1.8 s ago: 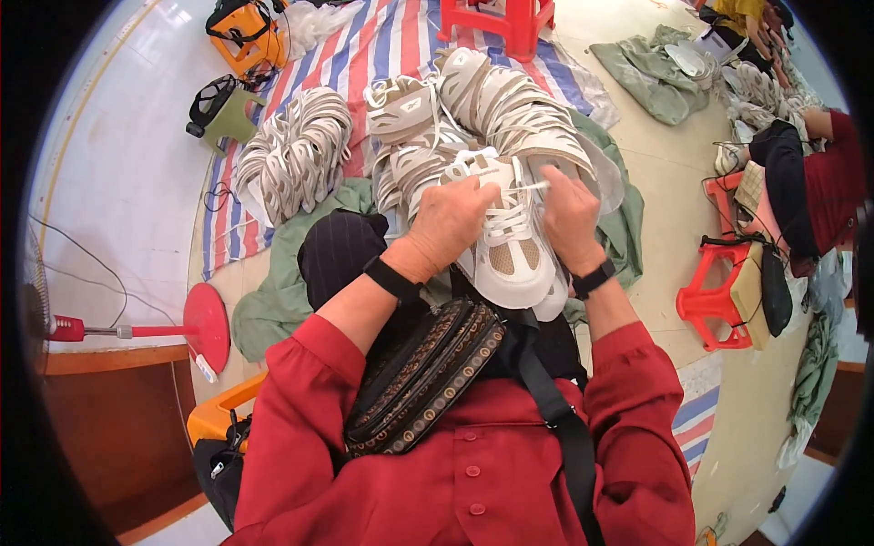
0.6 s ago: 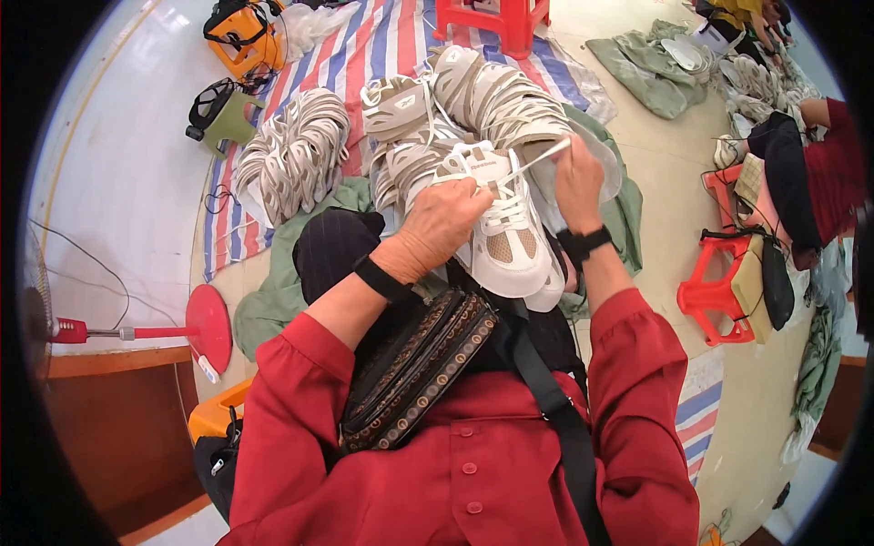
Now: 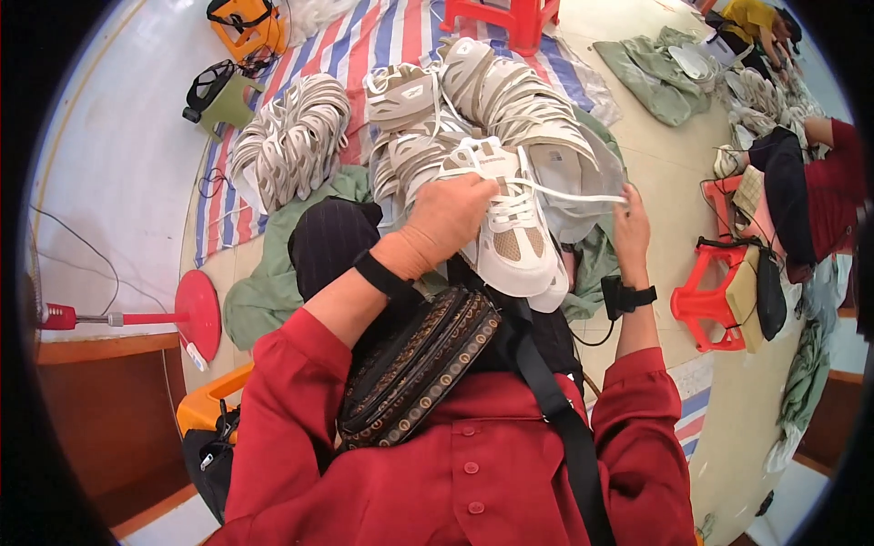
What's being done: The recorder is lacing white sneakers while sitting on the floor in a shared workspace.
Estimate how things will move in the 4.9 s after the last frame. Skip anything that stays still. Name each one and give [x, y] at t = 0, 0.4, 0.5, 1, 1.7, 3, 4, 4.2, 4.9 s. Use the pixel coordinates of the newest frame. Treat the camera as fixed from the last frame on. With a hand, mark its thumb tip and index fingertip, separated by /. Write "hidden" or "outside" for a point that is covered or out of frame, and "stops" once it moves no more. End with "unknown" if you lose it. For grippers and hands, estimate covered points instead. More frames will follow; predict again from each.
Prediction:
white and beige sneaker upper: [511, 222] [509, 221] [507, 222] [506, 221] [496, 219] stops
white shoelace: [535, 190] [508, 200] [506, 200] [505, 197] [498, 197] [501, 202] [478, 182] [472, 180] [485, 197]
left hand: [480, 198]/[491, 189] [458, 176]/[472, 154] [458, 178]/[476, 158] [460, 184]/[472, 169] [450, 175]/[464, 156] [446, 185]/[463, 165] [455, 184]/[470, 164] stops
right hand: [624, 203]/[627, 187] [560, 202]/[560, 181] [531, 190]/[528, 175] [549, 191]/[546, 186] [533, 194]/[537, 198] [571, 184]/[565, 166] [498, 197]/[488, 184] [490, 208]/[478, 194] [499, 192]/[488, 181]

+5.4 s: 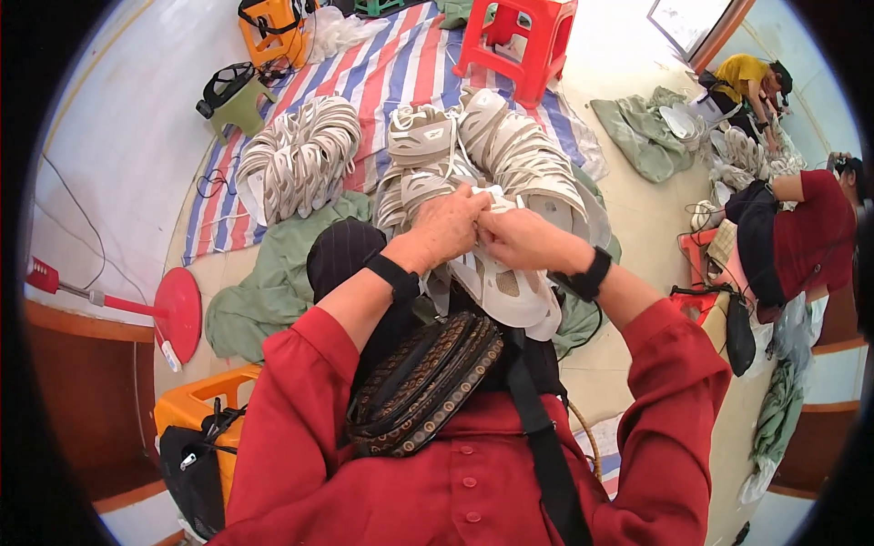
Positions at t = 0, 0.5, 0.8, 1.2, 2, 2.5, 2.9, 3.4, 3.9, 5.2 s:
white shoelace: [486, 238] [526, 304] [489, 290] [476, 264] [439, 312] [493, 242] [499, 225] [499, 235] [494, 229] [558, 296]
left hand: [472, 225]/[484, 209] [474, 227]/[486, 211] [498, 233]/[482, 231] [473, 267]/[456, 265] [324, 434]/[328, 432] [346, 238]/[358, 224] [492, 268]/[509, 252] [486, 278]/[501, 264] [484, 276]/[499, 260] [487, 258]/[502, 241]
right hand: [491, 247]/[492, 235] [542, 410]/[543, 395] [458, 394]/[435, 372] [449, 363]/[437, 345] [495, 271]/[485, 259] [529, 224]/[527, 215] [519, 229]/[522, 225] [519, 238]/[521, 236] [502, 233]/[502, 226] [632, 405]/[626, 405]

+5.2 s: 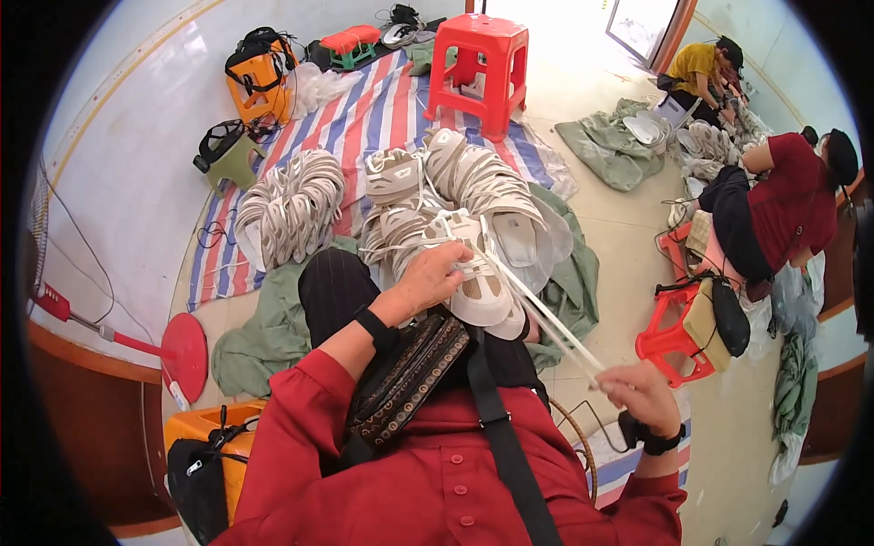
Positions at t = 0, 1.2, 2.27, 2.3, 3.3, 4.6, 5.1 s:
white shoelace: [519, 293] [442, 244] [330, 236] [343, 242] [405, 212] [469, 252] [501, 253]
left hand: [456, 272]/[468, 256] [461, 286]/[472, 273] [405, 212]/[418, 205] [400, 208]/[416, 204] [347, 200]/[375, 199] [420, 270]/[423, 244] [438, 262]/[441, 246]
right hand: [607, 385]/[602, 387] [336, 138]/[310, 144] [291, 152]/[274, 132] [321, 154]/[309, 138] [452, 243]/[452, 235] [512, 266]/[509, 255] [597, 257]/[594, 256]

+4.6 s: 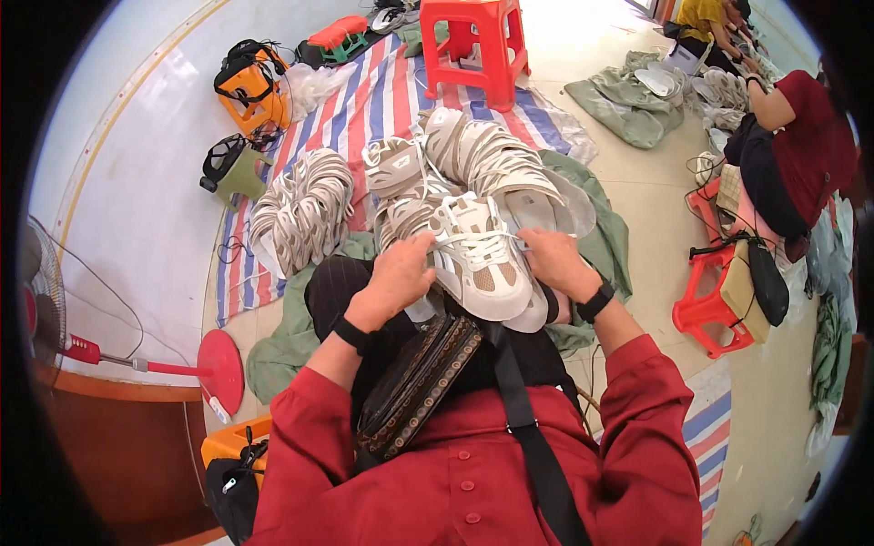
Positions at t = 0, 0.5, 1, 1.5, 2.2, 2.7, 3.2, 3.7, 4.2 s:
white shoelace: [481, 240] [518, 235] [543, 248] [549, 262] [485, 247] [431, 241] [414, 248] [410, 249] [416, 256]
left hand: [429, 267]/[429, 238] [447, 256]/[447, 238] [437, 250]/[436, 241] [440, 252]/[437, 244] [422, 271]/[426, 254] [301, 257]/[303, 246] [255, 288]/[252, 293] [243, 320]/[240, 327] [244, 278]/[248, 278]
right hand: [530, 248]/[526, 237] [622, 229]/[620, 228] [692, 272]/[693, 276] [706, 317]/[706, 321] [631, 283]/[626, 270] [512, 224]/[509, 223] [515, 225]/[511, 222] [505, 225]/[508, 226] [507, 228]/[511, 230]

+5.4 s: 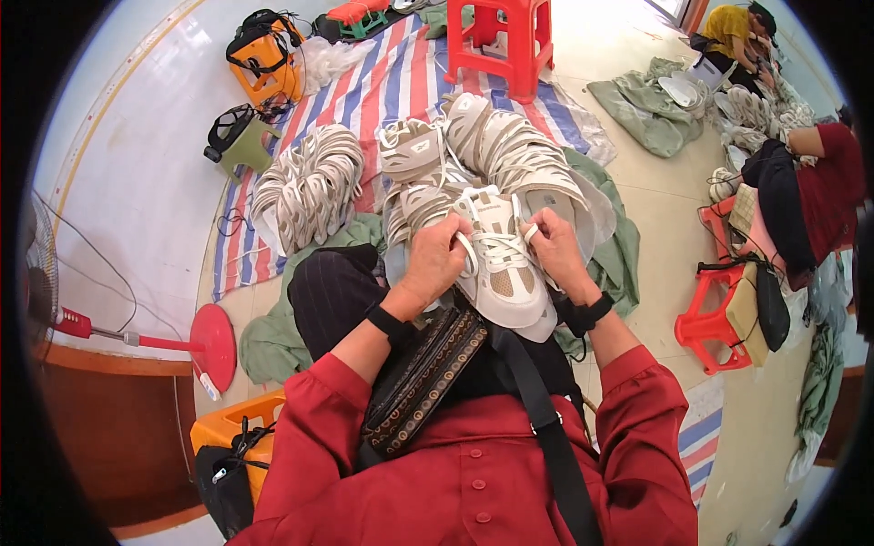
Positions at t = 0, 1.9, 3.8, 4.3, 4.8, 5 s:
white and beige sneaker upper: [501, 259] [481, 267] [497, 263] stops
white shoelace: [497, 244] [457, 240] [506, 229] [493, 241] [502, 236] [509, 223]
left hand: [467, 236]/[465, 231] [446, 243]/[452, 245] [459, 231]/[464, 218] [464, 238]/[468, 227] [472, 248]/[476, 223] [472, 248]/[475, 225]
right hand: [523, 227]/[530, 232] [471, 233]/[471, 226] [693, 167]/[692, 163] [509, 230]/[511, 224] [516, 211]/[517, 207] [548, 193]/[551, 188]

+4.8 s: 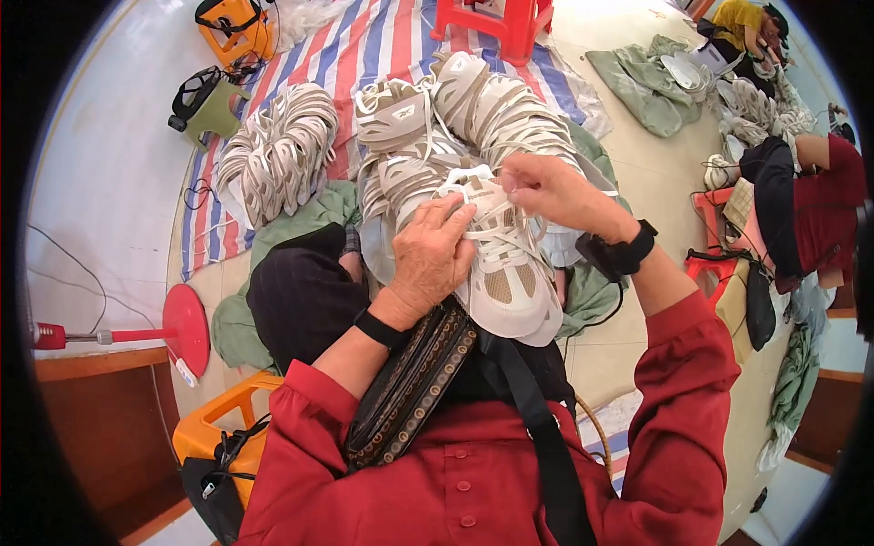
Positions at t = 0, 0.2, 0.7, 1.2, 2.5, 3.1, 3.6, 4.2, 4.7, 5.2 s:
white shoelace: [498, 224] [506, 208] [501, 202] [501, 225] [505, 241] [472, 216] [415, 221] [411, 223] [495, 229] [495, 237]
left hand: [464, 236]/[469, 209] [464, 236]/[469, 210] [459, 238]/[465, 212] [474, 193]/[483, 184] [502, 224]/[499, 230] [360, 202]/[352, 201] [164, 269]/[161, 274] [179, 263]/[178, 264] [470, 215]/[473, 195] [472, 218]/[468, 211]
right hand: [517, 196]/[518, 191] [554, 176]/[558, 171] [542, 166]/[537, 157] [524, 226]/[516, 214] [521, 229]/[517, 232] [537, 193]/[524, 212] [519, 210]/[516, 217] [515, 221]/[517, 218] [531, 210]/[526, 193] [524, 204]/[517, 198]

